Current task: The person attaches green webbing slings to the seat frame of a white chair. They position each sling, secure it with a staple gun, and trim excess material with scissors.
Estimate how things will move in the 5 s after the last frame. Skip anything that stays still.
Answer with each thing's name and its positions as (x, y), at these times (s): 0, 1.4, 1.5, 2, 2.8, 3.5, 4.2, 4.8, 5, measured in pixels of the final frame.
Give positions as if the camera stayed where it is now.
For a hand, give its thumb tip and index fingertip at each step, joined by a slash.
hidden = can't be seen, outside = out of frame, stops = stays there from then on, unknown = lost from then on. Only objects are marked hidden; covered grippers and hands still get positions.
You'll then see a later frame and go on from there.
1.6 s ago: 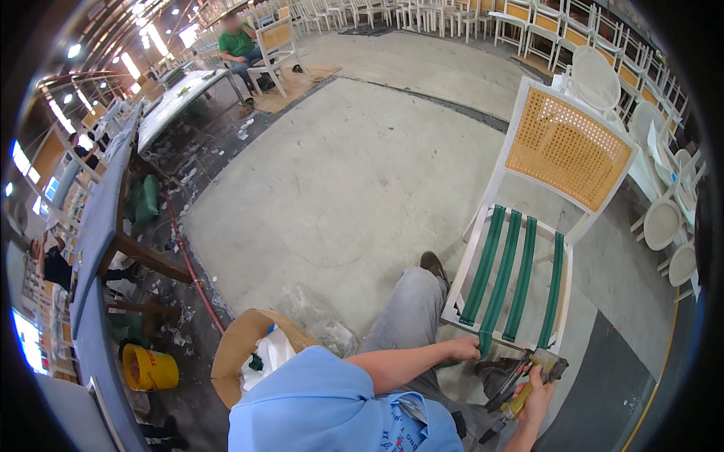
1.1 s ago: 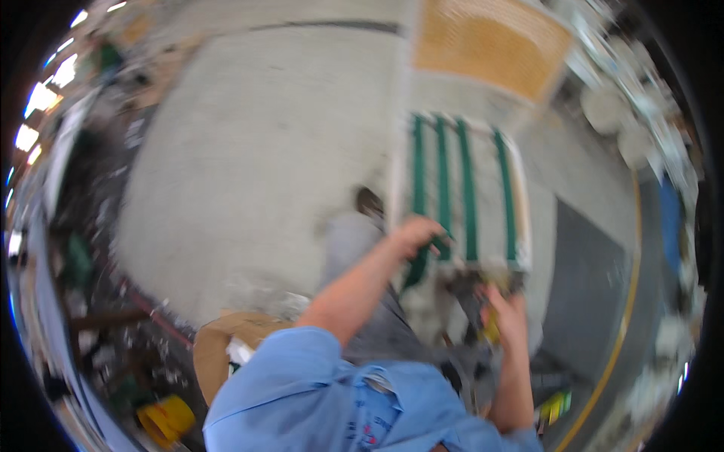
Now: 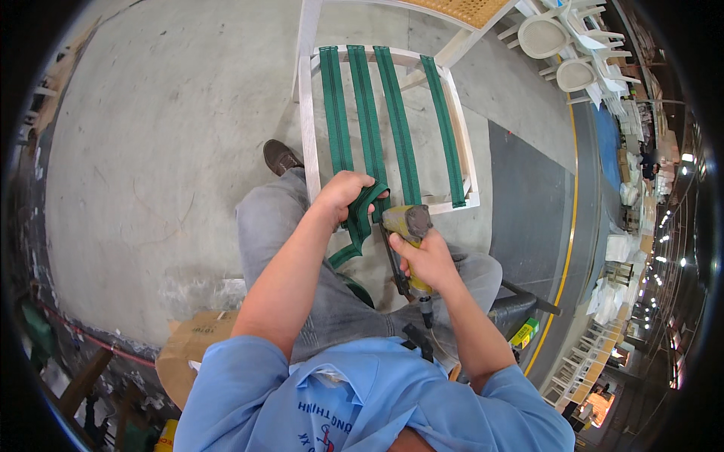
yellow pneumatic staple gun: (409, 243) (505, 349) stops
red-handled scissors: hidden (469, 378) (469, 377) (510, 369) (413, 223) (408, 223) (494, 373) stops
long green webbing strap: (359, 220) (339, 231) (338, 229) (357, 234) (363, 228) (359, 234) (415, 234) (399, 276) (432, 271)
left hand: (374, 179)/(382, 186) (354, 218)/(347, 192) (356, 217)/(349, 192) (369, 202)/(369, 201) (373, 200)/(378, 203) (370, 200)/(377, 203) (426, 226)/(429, 209) (407, 283)/(399, 274) (444, 265)/(428, 265)
right hand: (391, 236)/(396, 233) (472, 378)/(475, 382) (458, 382)/(466, 386) (497, 366)/(510, 358) (420, 234)/(414, 216) (408, 236)/(404, 215) (484, 367)/(492, 372) (510, 331)/(517, 328) (482, 286)/(485, 272)

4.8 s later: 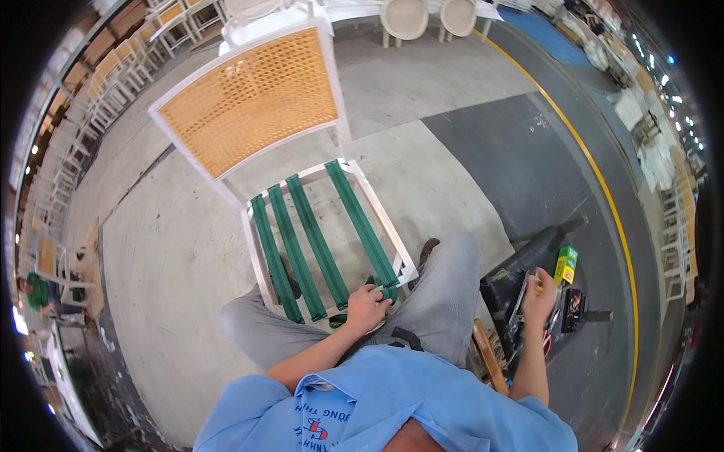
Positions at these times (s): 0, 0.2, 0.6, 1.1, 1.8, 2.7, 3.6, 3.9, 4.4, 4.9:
yellow pneumatic staple gun: (527, 299) (527, 299) (527, 299) (527, 299) (527, 299) (527, 299) (527, 299) (542, 299) (496, 213) (326, 163)
long green webbing strap: (382, 296) (380, 278) (336, 261) (354, 271) (348, 254) (340, 220) (346, 225) (345, 228) (342, 234) (348, 229)
left hand: (391, 298)/(383, 295) (383, 268)/(375, 276) (321, 241)/(321, 231) (335, 254)/(338, 256) (336, 237)/(332, 230) (323, 194)/(318, 179) (333, 185)/(322, 165) (330, 187)/(318, 166) (332, 188)/(319, 167) (336, 190)/(324, 167)
right hand: (531, 281)/(538, 273) (437, 264)/(437, 250) (359, 292)/(354, 282) (349, 254)/(355, 253) (351, 229)/(348, 224) (322, 166)/(323, 166) (542, 279)/(551, 285) (533, 305)/(544, 303) (499, 222)/(505, 208) (321, 154)/(329, 161)

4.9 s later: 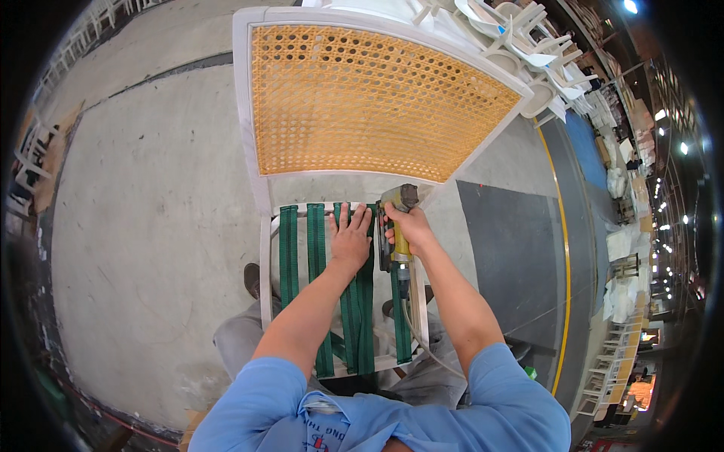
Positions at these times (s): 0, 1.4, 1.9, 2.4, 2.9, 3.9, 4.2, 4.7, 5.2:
yellow pneumatic staple gun: (398, 228) (379, 228) (392, 230) (404, 231) (427, 248) (494, 405) (499, 397) (502, 405) (502, 405)
long green webbing strap: (365, 288) (363, 288) (366, 289) (366, 286) (362, 287) (376, 321) (369, 307) (354, 286) (371, 286)
left hand: (369, 239)/(369, 208) (358, 228)/(355, 224) (363, 230)/(357, 225) (364, 231)/(354, 224) (362, 234)/(353, 228) (377, 348)/(381, 360) (364, 343)/(375, 355) (359, 323)/(367, 324) (383, 352)/(393, 359)
right hand: (384, 203)/(386, 212) (368, 209)/(371, 217) (380, 210)/(382, 218) (389, 206)/(389, 216) (416, 227)/(413, 235) (504, 384)/(489, 385) (501, 385)/(503, 385) (492, 365)/(491, 356) (367, 341)/(363, 343)

